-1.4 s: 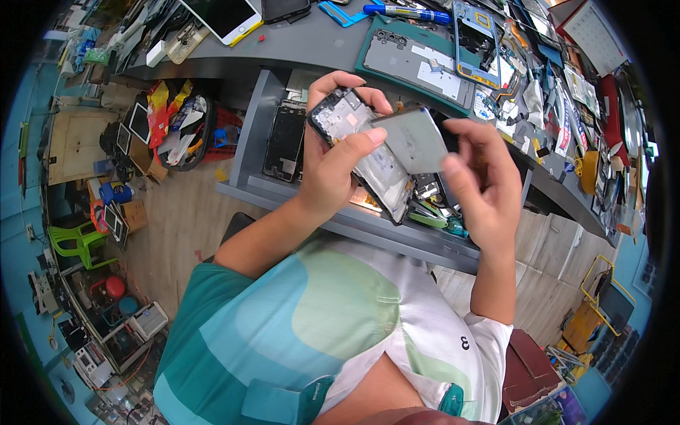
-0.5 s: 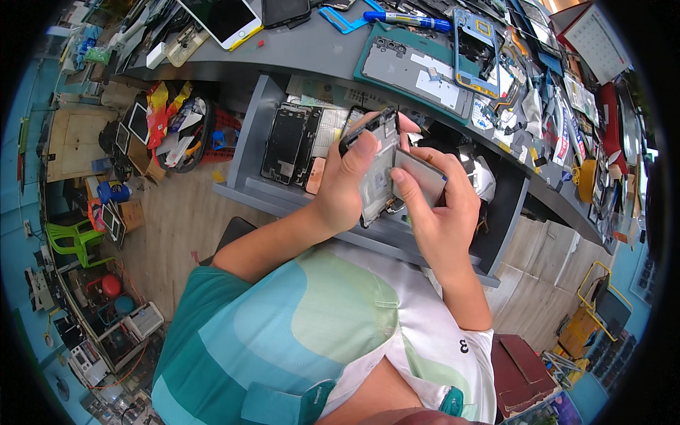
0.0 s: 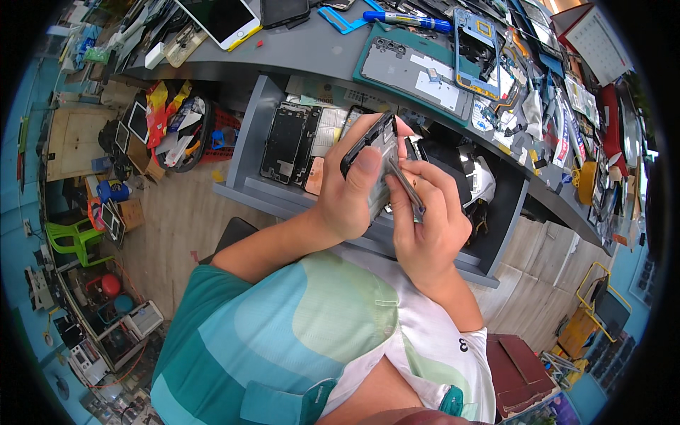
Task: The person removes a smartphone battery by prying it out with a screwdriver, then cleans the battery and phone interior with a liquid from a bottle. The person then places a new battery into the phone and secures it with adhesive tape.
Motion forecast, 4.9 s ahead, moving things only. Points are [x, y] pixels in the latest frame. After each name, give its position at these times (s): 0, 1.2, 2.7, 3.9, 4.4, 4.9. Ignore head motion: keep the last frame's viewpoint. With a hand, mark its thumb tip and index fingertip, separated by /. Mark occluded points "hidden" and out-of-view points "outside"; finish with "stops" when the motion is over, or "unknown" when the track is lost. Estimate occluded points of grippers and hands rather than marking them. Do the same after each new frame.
opened smartphone chassis: [378, 159] [286, 139] [383, 153] [391, 167] [372, 174] [349, 167]
silver Samsung phone battery: [408, 189] [409, 249] [543, 120] [532, 113] stops
translucent battery adhesive film: [379, 191] [297, 147] [386, 163] [390, 189] [381, 201] [367, 207]
left hand: [360, 148]/[403, 131] [211, 125]/[281, 86] [312, 83]/[415, 105] [335, 142]/[416, 132] [308, 188]/[398, 134] [251, 170]/[371, 114]
right hand: [392, 182]/[407, 177] [392, 231]/[421, 242] [541, 108]/[563, 111] [403, 189]/[414, 181] [399, 210]/[401, 199] [387, 224]/[388, 219]

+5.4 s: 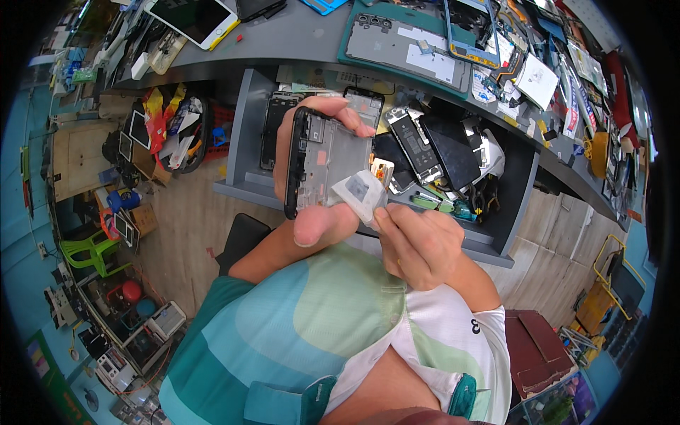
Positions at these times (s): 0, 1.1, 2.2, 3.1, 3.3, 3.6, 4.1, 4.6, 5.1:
opened smartphone chassis: [327, 161] [243, 133] [356, 130] [358, 116] stops
silver Samsung phone battery: [537, 81] [537, 81] [537, 81] [537, 81] [537, 81] [537, 81] [537, 81] [534, 80] [564, 85]
translucent battery adhesive film: [360, 194] [377, 213] [461, 155] [471, 150] [457, 154] [446, 154] [435, 153] [436, 151] [437, 145]
small screwdriver with gold cap: hidden [438, 267] [519, 188] [522, 197] [515, 200] [520, 178] [535, 141] [543, 116] [564, 147]
left hand: [287, 260]/[336, 98] [157, 144]/[239, 77] [361, 115]/[350, 91] [451, 160]/[448, 121] [458, 149]/[457, 124] [432, 134]/[439, 125] [429, 138]/[435, 119] [429, 136]/[434, 116] [430, 137]/[431, 104]
right hand: [382, 219]/[384, 217] [408, 232]/[415, 224] [489, 153]/[489, 146] [495, 155]/[500, 145] [484, 160]/[492, 149] [481, 156]/[485, 137] [533, 114]/[538, 112] [538, 88]/[545, 105] [577, 93]/[575, 91]

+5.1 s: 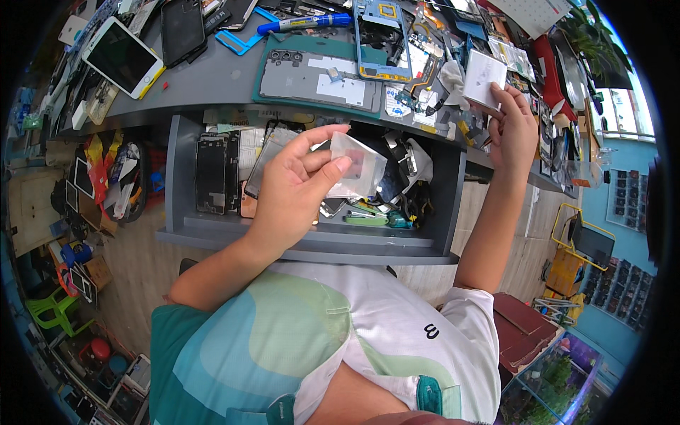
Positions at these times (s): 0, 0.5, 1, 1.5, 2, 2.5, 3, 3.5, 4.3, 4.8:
silver Samsung phone battery: [484, 82] [460, 164] [362, 187] [379, 168] stops
translucent battery adhesive film: [355, 168] [351, 152] [345, 138] [347, 178] [351, 185] hidden hidden hidden hidden hidden
small screwdriver with gold cap: [490, 140] [493, 191] hidden hidden hidden hidden hidden hidden [388, 228] hidden
left hand: [346, 162]/[346, 129] [342, 154]/[334, 114] [339, 159]/[337, 115] [345, 169]/[348, 128] [348, 175]/[354, 134] [344, 182]/[356, 128] [351, 185]/[356, 129] [357, 176]/[351, 123] [358, 174]/[365, 133] [357, 172]/[364, 128]
right hand: [499, 86]/[497, 85] [469, 181]/[463, 145] [375, 210]/[358, 183] [389, 191]/[377, 165] [387, 191]/[378, 166] [382, 193]/[378, 166] [394, 195]/[377, 167] [388, 201]/[382, 163] [388, 202]/[387, 163] [383, 204]/[385, 162]

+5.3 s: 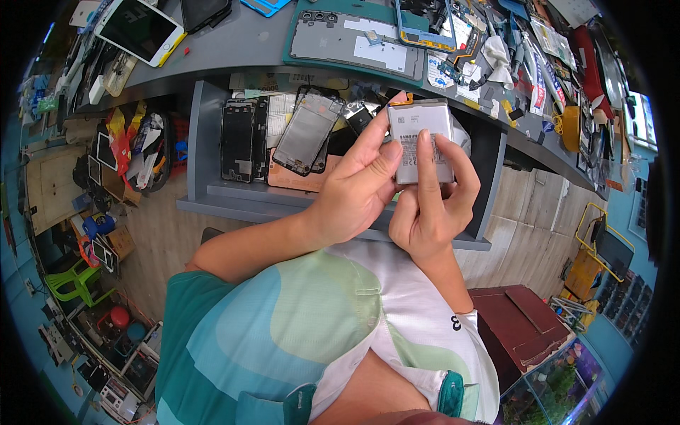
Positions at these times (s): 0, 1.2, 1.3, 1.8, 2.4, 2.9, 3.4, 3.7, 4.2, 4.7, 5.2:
silver Samsung phone battery: [421, 142] [419, 137] [421, 137] [421, 138] [420, 138] [423, 138] [412, 138] [405, 141] [402, 139] [393, 135] [392, 134]
translucent battery adhesive film: hidden hidden hidden hidden hidden hidden hidden [441, 137] [436, 140] [426, 137] [426, 137]
small screwdriver with gold cap: hidden hidden hidden hidden hidden hidden [463, 206] [467, 198] [465, 191] [462, 195] [459, 198]
left hand: [395, 139]/[406, 97] [388, 171]/[410, 98] [387, 171]/[409, 101] [391, 168]/[405, 104] [379, 160]/[400, 103] [394, 154]/[404, 105] [390, 143]/[400, 111] [392, 141]/[394, 114] [383, 138]/[392, 108] [374, 128]/[386, 104] [372, 133]/[384, 108]
right hand: [416, 184]/[422, 135] [414, 181]/[419, 142] [414, 181]/[419, 142] [415, 183]/[422, 144] [414, 183]/[419, 144] [414, 182]/[424, 145] [438, 164]/[462, 137] [435, 164]/[433, 151] [433, 168]/[427, 158] [421, 174]/[421, 165] [425, 170]/[421, 168]

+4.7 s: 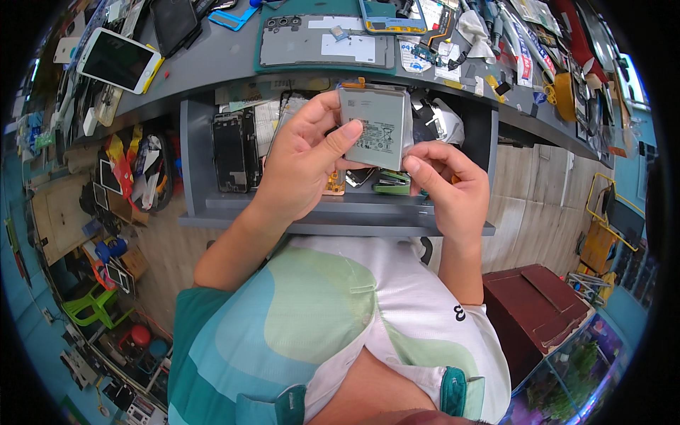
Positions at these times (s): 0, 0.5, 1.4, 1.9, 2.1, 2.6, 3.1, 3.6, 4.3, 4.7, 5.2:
silver Samsung phone battery: [373, 127] [372, 127] [377, 143] [374, 151] [366, 155] [350, 152] [353, 148] [353, 143] [357, 141] [360, 146] [357, 147]
translucent battery adhesive film: [408, 125] [408, 125] [409, 143] [388, 150] [379, 153] [384, 147] [383, 140] [375, 135] [380, 130] [386, 133] [385, 135]
small screwdriver with gold cap: [453, 180] [450, 184] [459, 169] [432, 196] [429, 196] [452, 176] [454, 173] [449, 185] [447, 180] [442, 179] [449, 181]
left hand: [352, 124]/[363, 97] [351, 129]/[361, 102] [355, 141]/[373, 113] [371, 175]/[380, 114] [371, 180]/[378, 118] [349, 172]/[374, 122] [359, 169]/[367, 109] [360, 156]/[361, 104] [368, 163]/[358, 104] [372, 169]/[364, 109] [367, 167]/[363, 110]
right hand: [408, 164]/[407, 155] [411, 159]/[408, 157] [415, 145]/[412, 131] [395, 155]/[396, 147] [391, 158]/[389, 150] [415, 142]/[410, 139] [415, 141]/[411, 135] [401, 159]/[408, 149] [406, 151]/[413, 141] [409, 157]/[408, 138] [406, 150]/[413, 130]

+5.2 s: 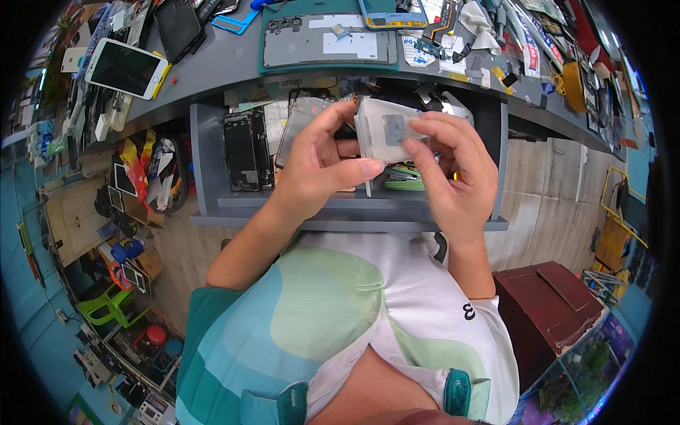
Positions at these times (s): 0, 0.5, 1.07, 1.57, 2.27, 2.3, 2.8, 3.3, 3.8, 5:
silver Samsung phone battery: [363, 143] [368, 144] [375, 138] [378, 142] [373, 136] [372, 135] [370, 130] [367, 126] [356, 118] [404, 182]
translucent battery adhesive film: [391, 131] [395, 130] [394, 135] [404, 135] [407, 127] [406, 127] [404, 121] [401, 119] [391, 108] [395, 168]
small screwdriver with gold cap: [457, 175] [459, 180] [455, 188] [450, 195] [467, 187] [468, 185] [459, 185] [451, 186] [451, 191] hidden
left hand: [373, 164]/[369, 107] [382, 166]/[372, 104] [396, 169]/[368, 110] [380, 146]/[364, 113] [358, 135]/[349, 110] [358, 136]/[348, 110] [352, 129]/[338, 109] [349, 122]/[337, 107] [342, 122]/[333, 109] [369, 177]/[361, 167]
right hand: [412, 145]/[419, 125] [412, 152]/[419, 128] [405, 157]/[404, 135] [410, 151]/[422, 119] [422, 147]/[438, 117] [422, 148]/[435, 121] [418, 155]/[411, 147] [415, 155]/[410, 150] [419, 155]/[415, 147] [414, 186]/[411, 153]

